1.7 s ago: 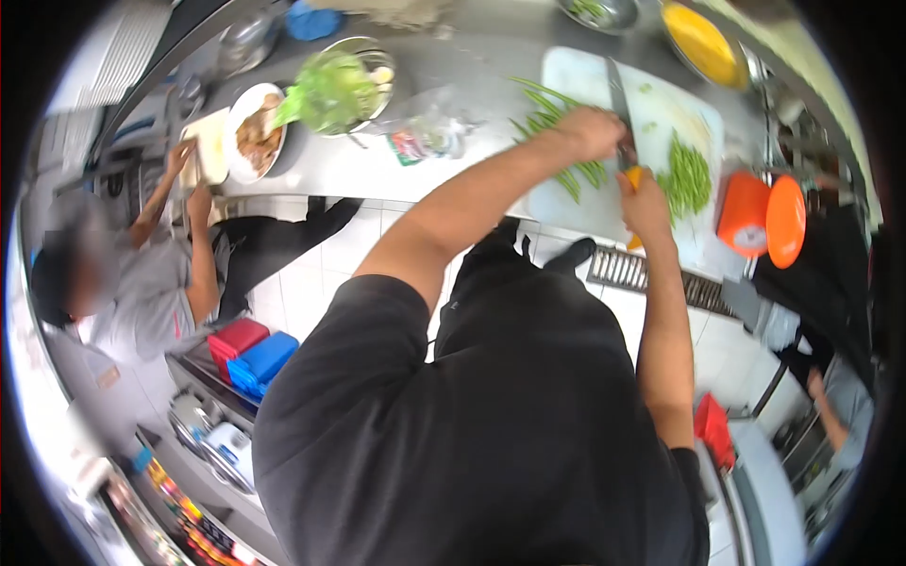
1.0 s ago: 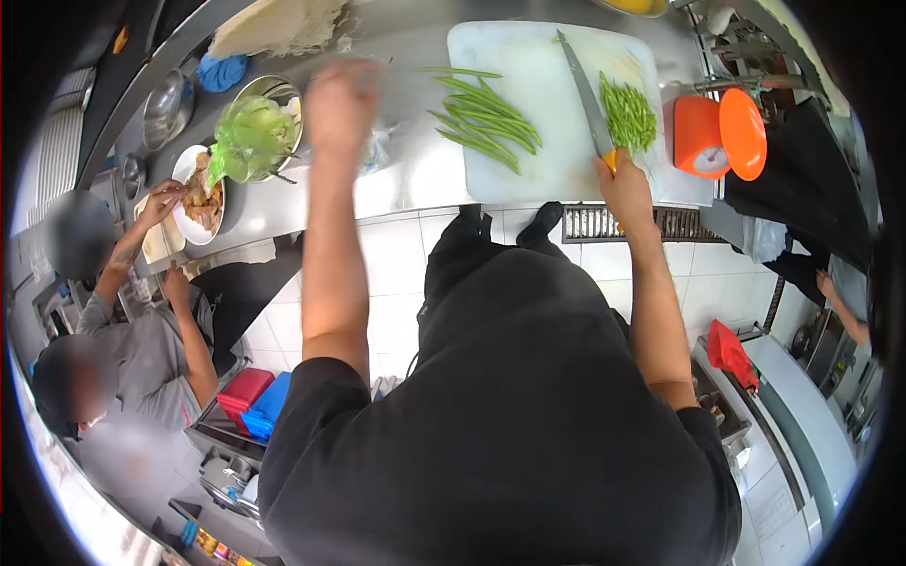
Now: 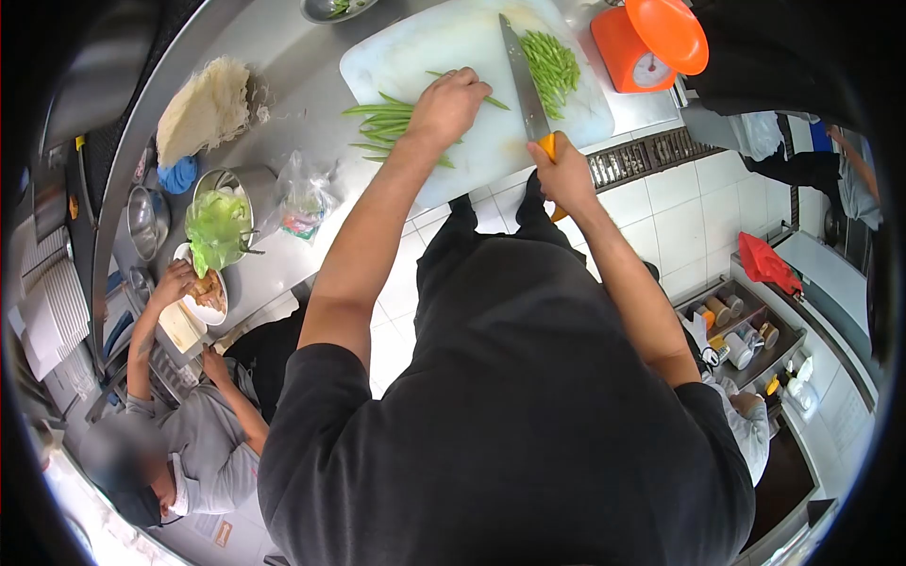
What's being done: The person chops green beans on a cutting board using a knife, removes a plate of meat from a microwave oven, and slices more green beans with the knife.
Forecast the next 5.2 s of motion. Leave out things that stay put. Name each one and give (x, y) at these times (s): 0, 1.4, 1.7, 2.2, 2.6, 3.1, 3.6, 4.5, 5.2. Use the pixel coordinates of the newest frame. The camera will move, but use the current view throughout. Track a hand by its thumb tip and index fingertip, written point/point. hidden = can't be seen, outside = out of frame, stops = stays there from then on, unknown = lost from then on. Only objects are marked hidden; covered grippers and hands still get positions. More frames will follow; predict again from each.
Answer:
large knife with yellow handle: (535, 116) (510, 113) (509, 114) (494, 104) (482, 97) (482, 98) (473, 92) (471, 96) (461, 90)
green bean: (470, 86) hidden hidden hidden (459, 91) (458, 89) (453, 87) (450, 87) (444, 86)
left hand: (478, 101)/(486, 92) (471, 96)/(470, 90) (466, 96)/(466, 89) (461, 92)/(463, 87) (460, 92)/(460, 84) (452, 86)/(454, 80) (453, 88)/(453, 83) (446, 86)/(447, 80) (443, 87)/(443, 83)
right hand: (529, 143)/(547, 150) (527, 148)/(544, 137) (524, 144)/(541, 135) (501, 131)/(518, 121) (498, 128)/(515, 118) (501, 130)/(517, 119) (484, 123)/(501, 113) (485, 127)/(503, 119) (473, 122)/(491, 109)

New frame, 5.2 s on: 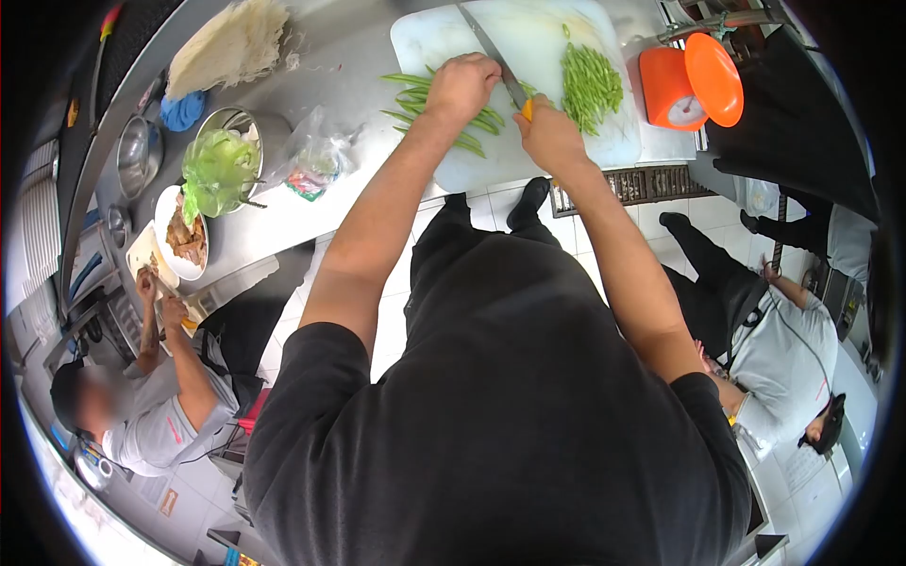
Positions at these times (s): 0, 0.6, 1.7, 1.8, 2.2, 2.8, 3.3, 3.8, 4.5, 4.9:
large knife with yellow handle: (512, 85) (514, 88) (507, 80) (511, 85) (511, 85) (571, 93) (570, 97) (575, 95) (555, 107) (550, 109)
green bean: hidden hidden hidden hidden hidden hidden hidden (475, 70) (516, 80) (515, 81)
left hand: (495, 77)/(496, 73) (491, 75)/(493, 71) (493, 86)/(487, 73) (494, 85)/(488, 74) (494, 85)/(490, 84) (225, 128)/(223, 122) (445, 93)/(452, 86) (468, 78)/(474, 72) (518, 92)/(522, 83) (521, 92)/(521, 85)
right hand: (517, 118)/(536, 111) (520, 122)/(537, 116) (510, 116)/(530, 122) (511, 117)/(531, 120) (511, 117)/(532, 122) (571, 127)/(589, 130) (571, 129)/(591, 126) (575, 129)/(591, 128) (564, 142)/(579, 138) (561, 147)/(576, 139)

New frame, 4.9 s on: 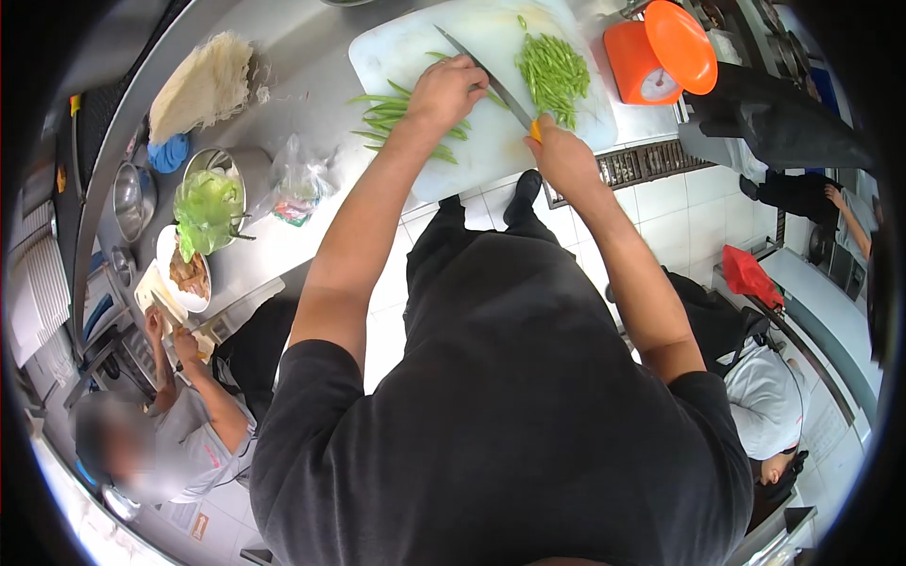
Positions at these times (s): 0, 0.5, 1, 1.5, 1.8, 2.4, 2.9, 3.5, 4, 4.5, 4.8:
large knife with yellow handle: (514, 105) (509, 100) (504, 101) (497, 93) (493, 88) (487, 89) (482, 83) (473, 75) (469, 80) (462, 73) (462, 75)
green bean: (474, 82) hidden hidden hidden hidden hidden (463, 74) (453, 67) stops
left hand: (482, 92)/(481, 85) (479, 94)/(479, 86) (480, 94)/(479, 85) (471, 84)/(471, 79) (471, 85)/(470, 80) (460, 73)/(461, 68) (458, 74)/(457, 70) (436, 65)/(437, 59) (437, 63)/(442, 58) (439, 68)/(443, 65) (439, 69)/(444, 66)
right hand: (530, 142)/(545, 131) (521, 136)/(540, 128) (518, 135)/(534, 127) (511, 128)/(527, 120) (506, 127)/(522, 118) (498, 123)/(515, 115) (493, 117)/(512, 108) (484, 107)/(502, 96) (481, 114)/(499, 105) (472, 107)/(491, 97) (472, 110)/(491, 99)

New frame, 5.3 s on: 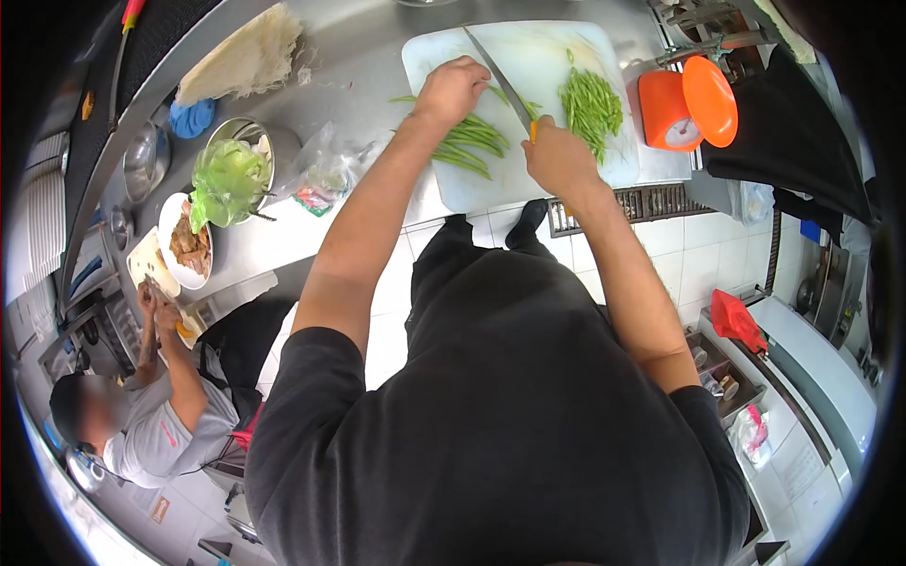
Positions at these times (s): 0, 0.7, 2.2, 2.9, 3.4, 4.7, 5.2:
large knife with yellow handle: (520, 106) (510, 102) (560, 122) (578, 128) (580, 130) (564, 133) (555, 131)
green bean: hidden hidden hidden hidden (488, 125) (528, 110) (528, 106)
left hand: (482, 82)/(485, 77) (486, 85)/(489, 86) (451, 87)/(441, 79) (434, 110)/(448, 98) (482, 119)/(486, 120) (528, 116)/(533, 118) (529, 116)/(531, 115)
right hand: (528, 144)/(544, 137) (516, 135)/(535, 129) (556, 154)/(570, 160) (578, 159)/(596, 156) (580, 160)/(595, 159) (568, 169)/(584, 165) (559, 165)/(576, 161)

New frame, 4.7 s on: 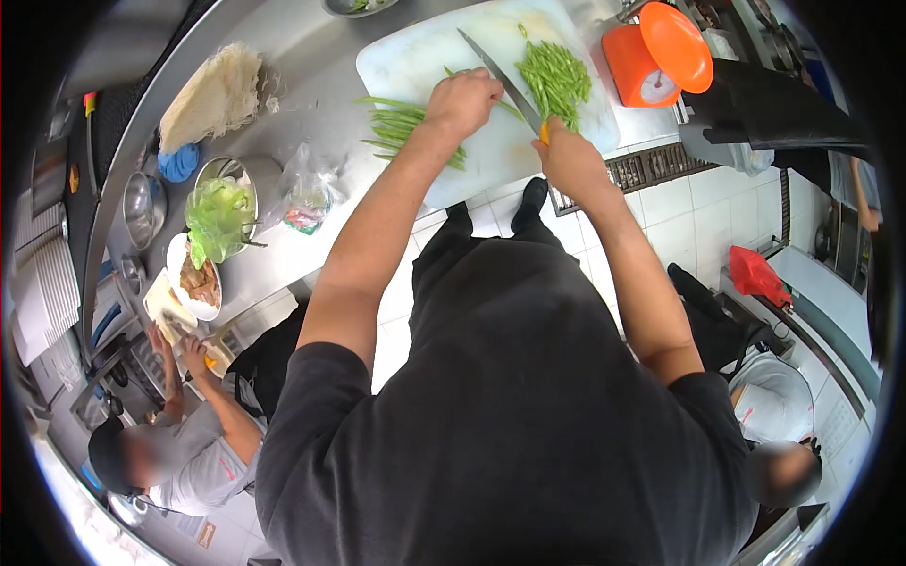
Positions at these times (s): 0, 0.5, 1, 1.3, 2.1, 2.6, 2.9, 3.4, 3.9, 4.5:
large knife with yellow handle: (527, 109) (518, 110) (516, 104) (511, 101) (508, 103) (498, 91) (493, 86) (497, 88) (500, 90) (504, 101)
green bean: (487, 93) (486, 90) (487, 88) (484, 88) (484, 86) (479, 81) (476, 77) (479, 80) (490, 96) (484, 89)
left hand: (488, 99)/(494, 101) (489, 99)/(491, 98) (491, 97)/(494, 96) (491, 100)/(492, 99) (470, 80)/(474, 75) (471, 80)/(472, 75) (471, 79)/(470, 72) (469, 76)/(470, 72) (484, 100)/(486, 94) (476, 86)/(480, 82)
right hand: (538, 145)/(555, 138) (528, 143)/(546, 136) (527, 139)/(544, 129) (521, 136)/(539, 127) (517, 138)/(536, 131) (507, 124)/(526, 116) (503, 119)/(521, 112) (503, 119)/(524, 113) (506, 119)/(525, 113) (516, 134)/(534, 126)

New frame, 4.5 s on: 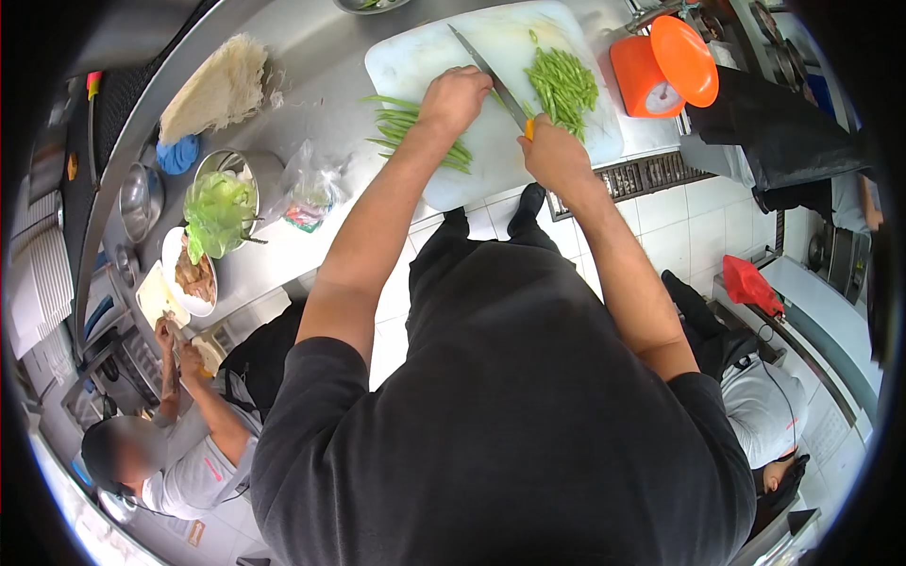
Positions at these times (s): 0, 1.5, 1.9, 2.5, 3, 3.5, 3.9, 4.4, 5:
large knife with yellow handle: (512, 106) (506, 91) (506, 97) (510, 92) (539, 97) (533, 114) (535, 117) (536, 128) (525, 115)
green bean: hidden hidden hidden hidden hidden (420, 109) (489, 102) stops
left hand: (485, 90)/(489, 86) (477, 83)/(478, 74) (479, 83)/(480, 82) (479, 93)/(477, 86) (227, 188)/(226, 173) (415, 105)/(417, 106) (502, 111)/(505, 110) (501, 109)/(502, 106) (499, 107)/(497, 101)
right hand: (523, 140)/(541, 133) (515, 124)/(533, 117) (515, 132)/(536, 124) (516, 124)/(535, 126) (546, 129)/(565, 126) (541, 143)/(561, 140) (544, 149)/(561, 141) (551, 164)/(568, 158) (537, 148)/(555, 141)

